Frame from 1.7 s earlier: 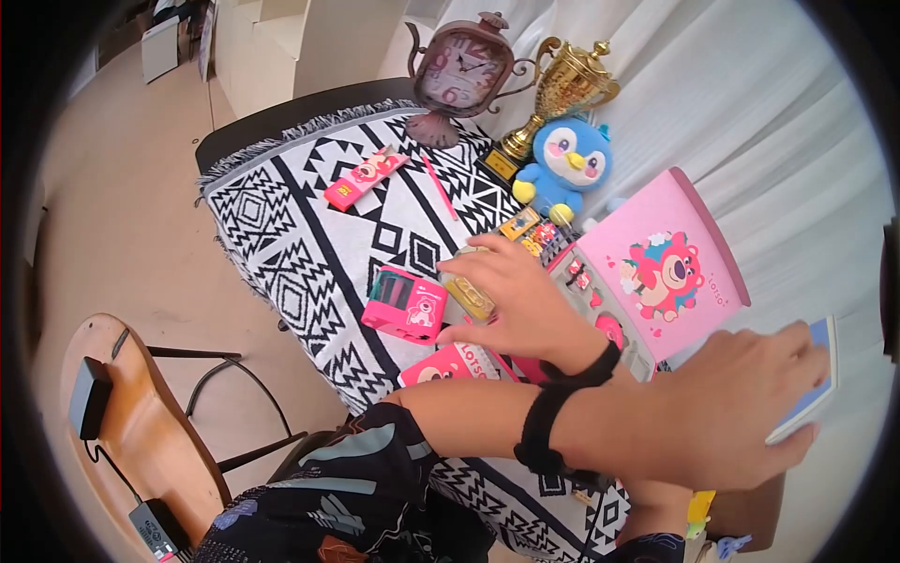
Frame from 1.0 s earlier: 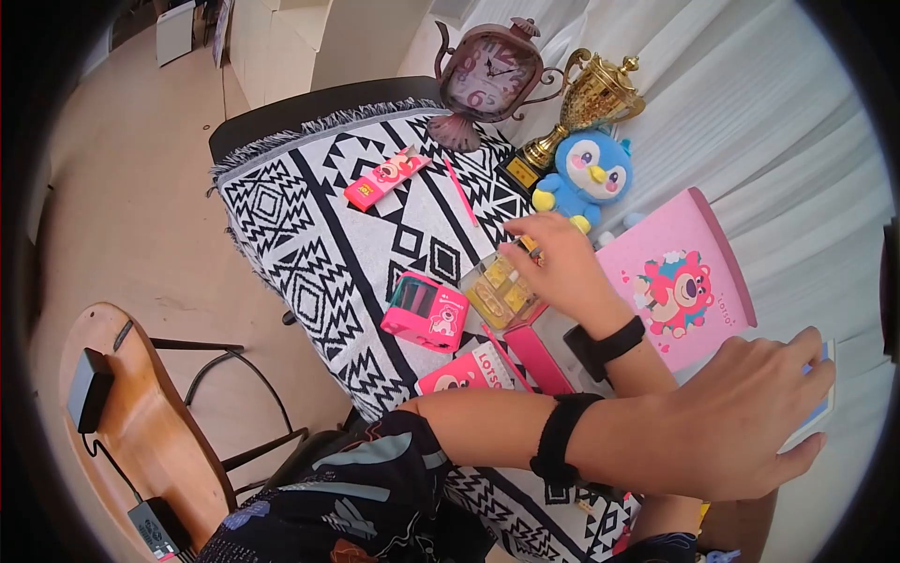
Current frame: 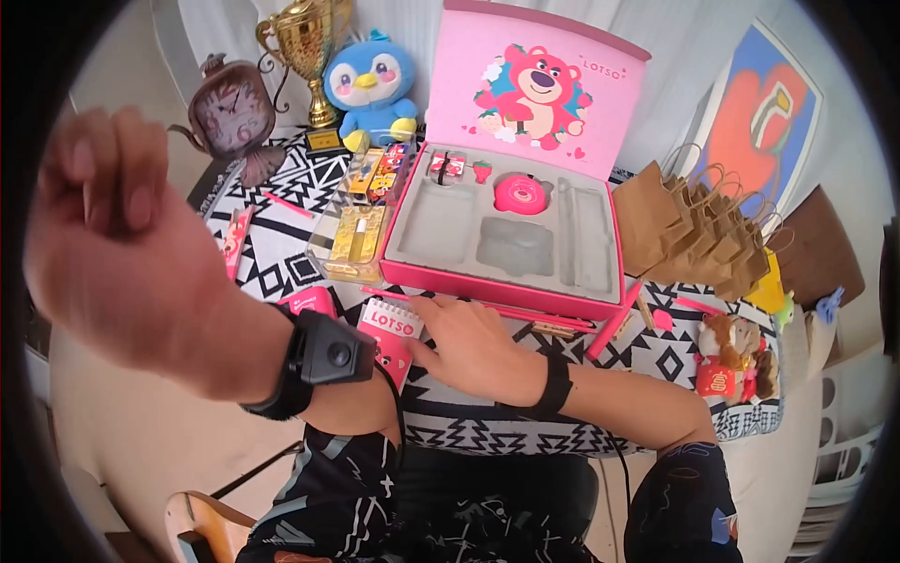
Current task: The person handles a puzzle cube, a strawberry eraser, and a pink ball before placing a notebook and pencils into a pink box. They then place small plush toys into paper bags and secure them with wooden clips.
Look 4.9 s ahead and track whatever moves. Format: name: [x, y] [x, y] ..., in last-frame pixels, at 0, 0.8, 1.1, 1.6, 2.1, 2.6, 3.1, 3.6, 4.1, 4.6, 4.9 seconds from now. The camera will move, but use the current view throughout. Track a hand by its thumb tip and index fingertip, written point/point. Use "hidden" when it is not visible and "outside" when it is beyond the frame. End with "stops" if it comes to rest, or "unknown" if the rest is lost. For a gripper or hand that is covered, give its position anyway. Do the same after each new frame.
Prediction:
pink Lotso spiral notebook: [387, 338] [398, 273] [443, 196] [440, 218] [434, 223] stops
pink pencil: [288, 204] [288, 204] [288, 204] [288, 204] [288, 204] [288, 204] [288, 204] [288, 204] [297, 196] [447, 318] [487, 353]
right hand: [414, 344]/[419, 312] [434, 243]/[441, 199] [467, 166]/[471, 139] [456, 193]/[455, 174] [451, 252]/[451, 221] [523, 266]/[527, 243] [642, 227]/[631, 253] [557, 340]/[561, 327] [562, 327]/[566, 315] [633, 264]/[631, 265] [606, 281]/[608, 278]

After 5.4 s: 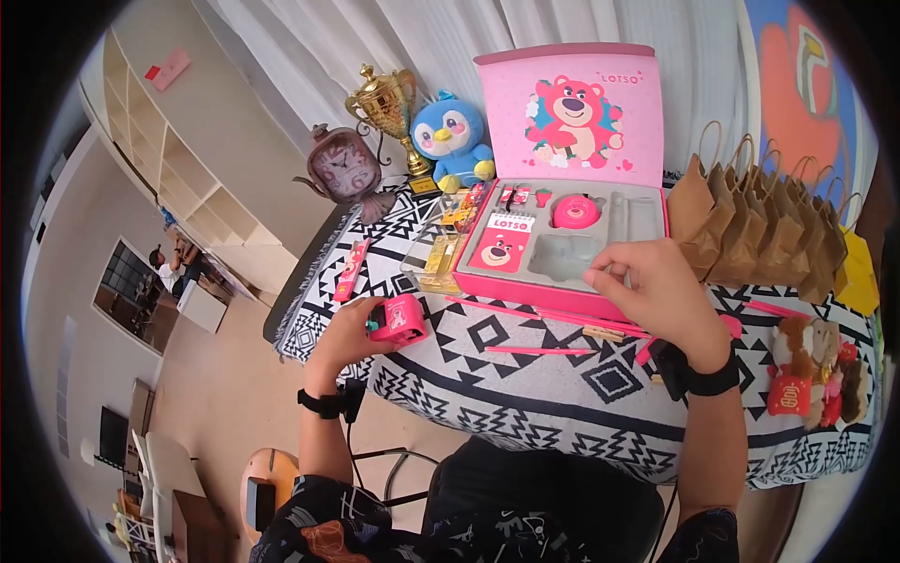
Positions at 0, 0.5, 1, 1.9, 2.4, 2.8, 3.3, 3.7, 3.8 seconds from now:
pink pencil sharpener: [398, 321] [478, 308] [502, 214] [508, 218] [525, 225] [515, 217] [498, 220] [478, 223] [477, 223]
small pink sharpener cover: [731, 327] [731, 327] [731, 327] [734, 307] [577, 182] [512, 162] [500, 172] [481, 210] [480, 210]
left hand: [396, 354]/[385, 300] [464, 339]/[462, 271] [504, 223]/[524, 195] [467, 205]/[510, 190] [491, 218]/[533, 201] [486, 225]/[523, 197] [445, 209]/[498, 187] [447, 213]/[487, 185] [448, 215]/[486, 186]
right hand: [592, 278]/[604, 278] [546, 318]/[556, 269] [738, 181]/[733, 170] [734, 330]/[730, 304] [587, 182]/[584, 129] [522, 165]/[524, 132] [507, 180]/[512, 161] [488, 207]/[495, 191] [486, 209]/[492, 194]

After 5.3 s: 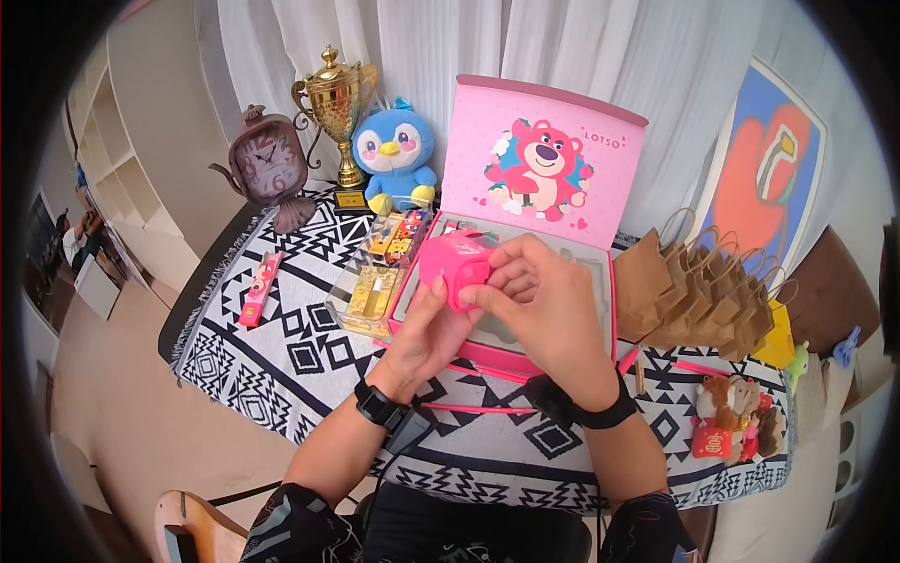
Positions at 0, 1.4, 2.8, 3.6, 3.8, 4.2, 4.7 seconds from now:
pink pencil sharpener: [454, 267] [523, 291] [509, 317] stops
pink Lotso pencil carton: [259, 290] [259, 290] [259, 290] [299, 216] [399, 227] [488, 256] [490, 264]
pink pencil: [478, 410] [478, 410] [478, 410] [478, 410] [478, 410] [471, 410] [652, 321]
left hand: [439, 275]/[474, 243] [490, 321]/[509, 277] [335, 235]/[334, 219] [302, 267]/[287, 228] [389, 259]/[380, 208] [447, 254]/[451, 217] [443, 283]/[444, 236]
right hand: [469, 290]/[494, 278] [536, 331]/[546, 269] [538, 330]/[534, 309] [625, 264]/[626, 249] [604, 337]/[605, 326] [511, 418]/[514, 413] [602, 353]/[653, 279]

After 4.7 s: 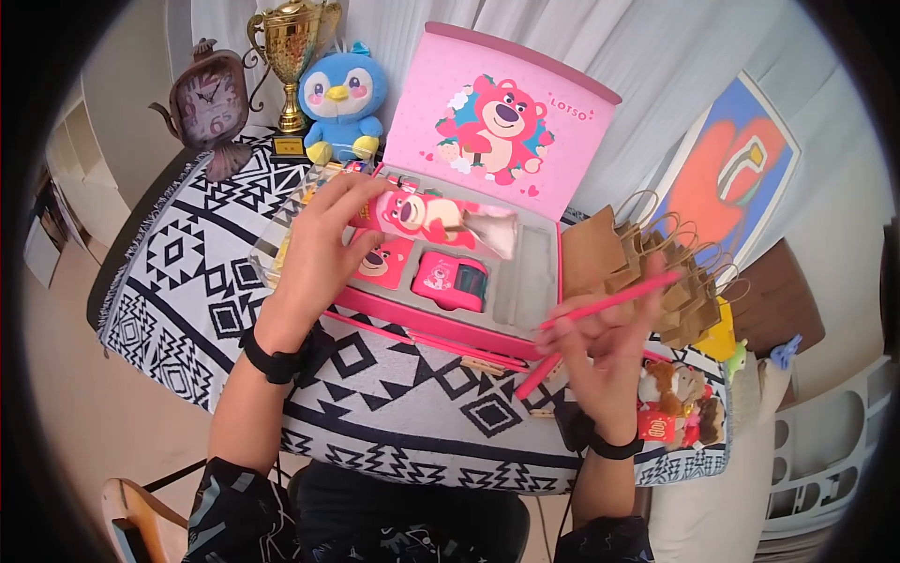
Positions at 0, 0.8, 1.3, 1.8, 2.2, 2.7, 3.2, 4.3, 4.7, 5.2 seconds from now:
pink Lotso pencil carton: [436, 220] [464, 243] [480, 257] [470, 247] [470, 245] [460, 238] stops
pink pencil: [612, 300] [601, 303] [571, 290] hidden hidden hidden hidden hidden hidden hidden
pink pencil: [468, 350] [468, 350] [468, 350] [468, 350] [468, 350] [468, 343] [610, 274] hidden hidden hidden
pink pencil: [465, 356] [465, 356] [465, 356] [465, 356] [465, 356] [465, 356] [465, 356] [465, 356] [461, 354] [547, 324]
right hand: [555, 328]/[616, 256] [592, 306]/[584, 285] [642, 297]/[622, 275] [553, 331]/[554, 321] [526, 374]/[530, 371] [519, 359]/[520, 353] [692, 311]/[692, 290] [513, 370]/[518, 370] [514, 374]/[515, 366] [597, 319]/[598, 309]

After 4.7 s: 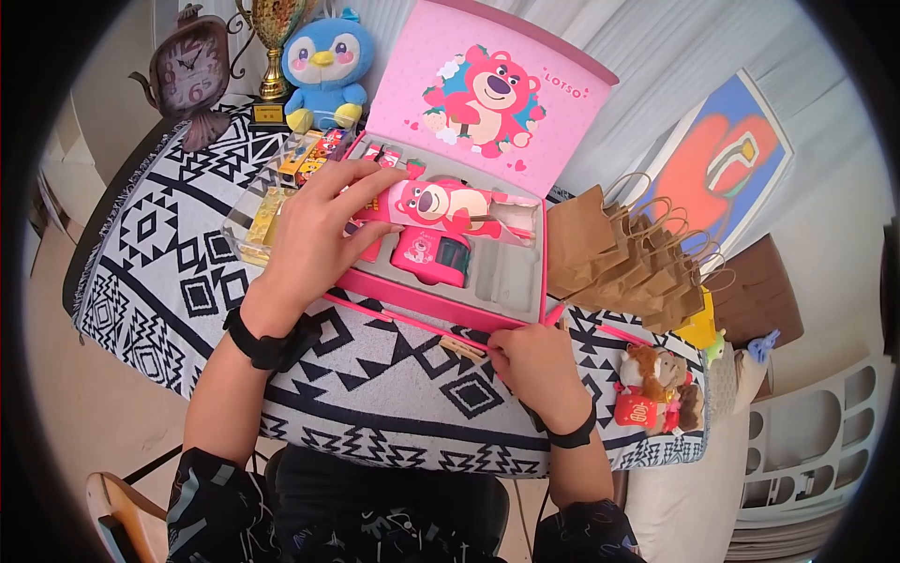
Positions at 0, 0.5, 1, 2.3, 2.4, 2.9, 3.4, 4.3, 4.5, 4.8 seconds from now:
pink Lotso pencil carton: [447, 207] [447, 204] [450, 217] [446, 207] [446, 205] [447, 210] [451, 235] [444, 227] stops
pink pencil: [442, 331] [543, 302] [576, 254] hidden hidden hidden hidden hidden hidden hidden
pink pencil: [354, 307] [354, 307] [354, 307] [354, 307] [354, 315] [576, 312] [581, 273] hidden hidden hidden
left hand: [384, 227]/[400, 172] [383, 226]/[400, 170] [387, 233]/[405, 178] [383, 228]/[396, 173] [383, 228]/[396, 172] [384, 231]/[403, 173] [388, 244]/[418, 193] [388, 242]/[414, 189] stops
right hand: [496, 353]/[497, 344] [589, 299]/[590, 289] [651, 283]/[650, 264] [390, 331]/[397, 324] [400, 333]/[401, 328] [654, 301]/[651, 283] [654, 301]/[648, 286] [613, 324]/[615, 323] [605, 337]/[607, 333] [598, 330]/[599, 323]

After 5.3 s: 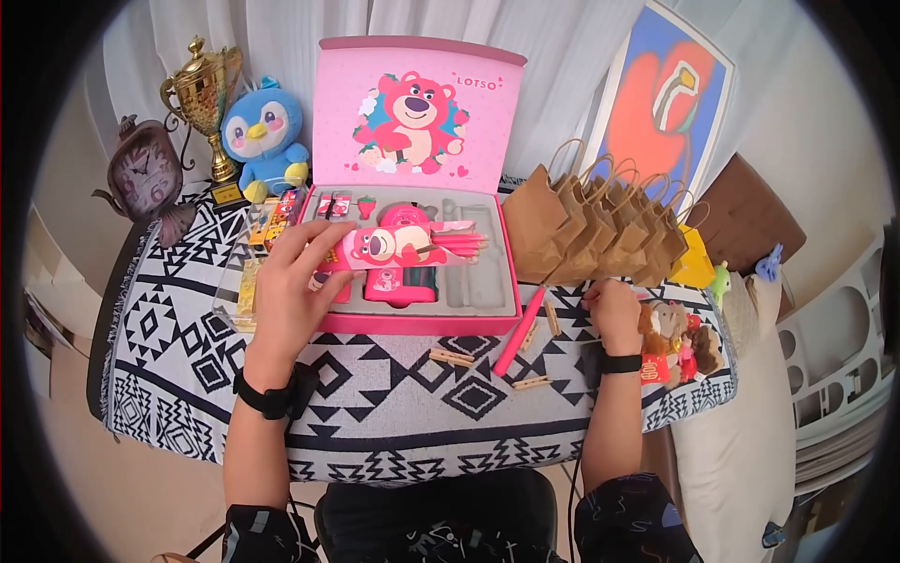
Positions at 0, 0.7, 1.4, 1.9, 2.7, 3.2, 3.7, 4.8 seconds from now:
pink Lotso pencil carton: [395, 246] [397, 252] [410, 264] [418, 272] [416, 270] [409, 258] [405, 253] [414, 265]
pink pencil: [598, 296] [615, 246] [515, 261] [473, 271] hidden hidden hidden hidden
pink pencil: hidden [606, 302] [606, 302] [606, 302] hidden hidden [604, 234] [496, 254]
left hand: [350, 276]/[347, 224] [348, 281]/[348, 229] [357, 292]/[362, 239] [361, 297]/[370, 243] [360, 297]/[368, 244] [356, 286]/[359, 234] [355, 283]/[356, 231] [375, 296]/[379, 243]
right hand: [590, 303]/[589, 297] [675, 261]/[673, 250] [550, 267]/[559, 259] [503, 282]/[504, 267] [580, 264]/[590, 263] [596, 300]/[594, 302] [679, 235]/[688, 221] [511, 264]/[503, 240]

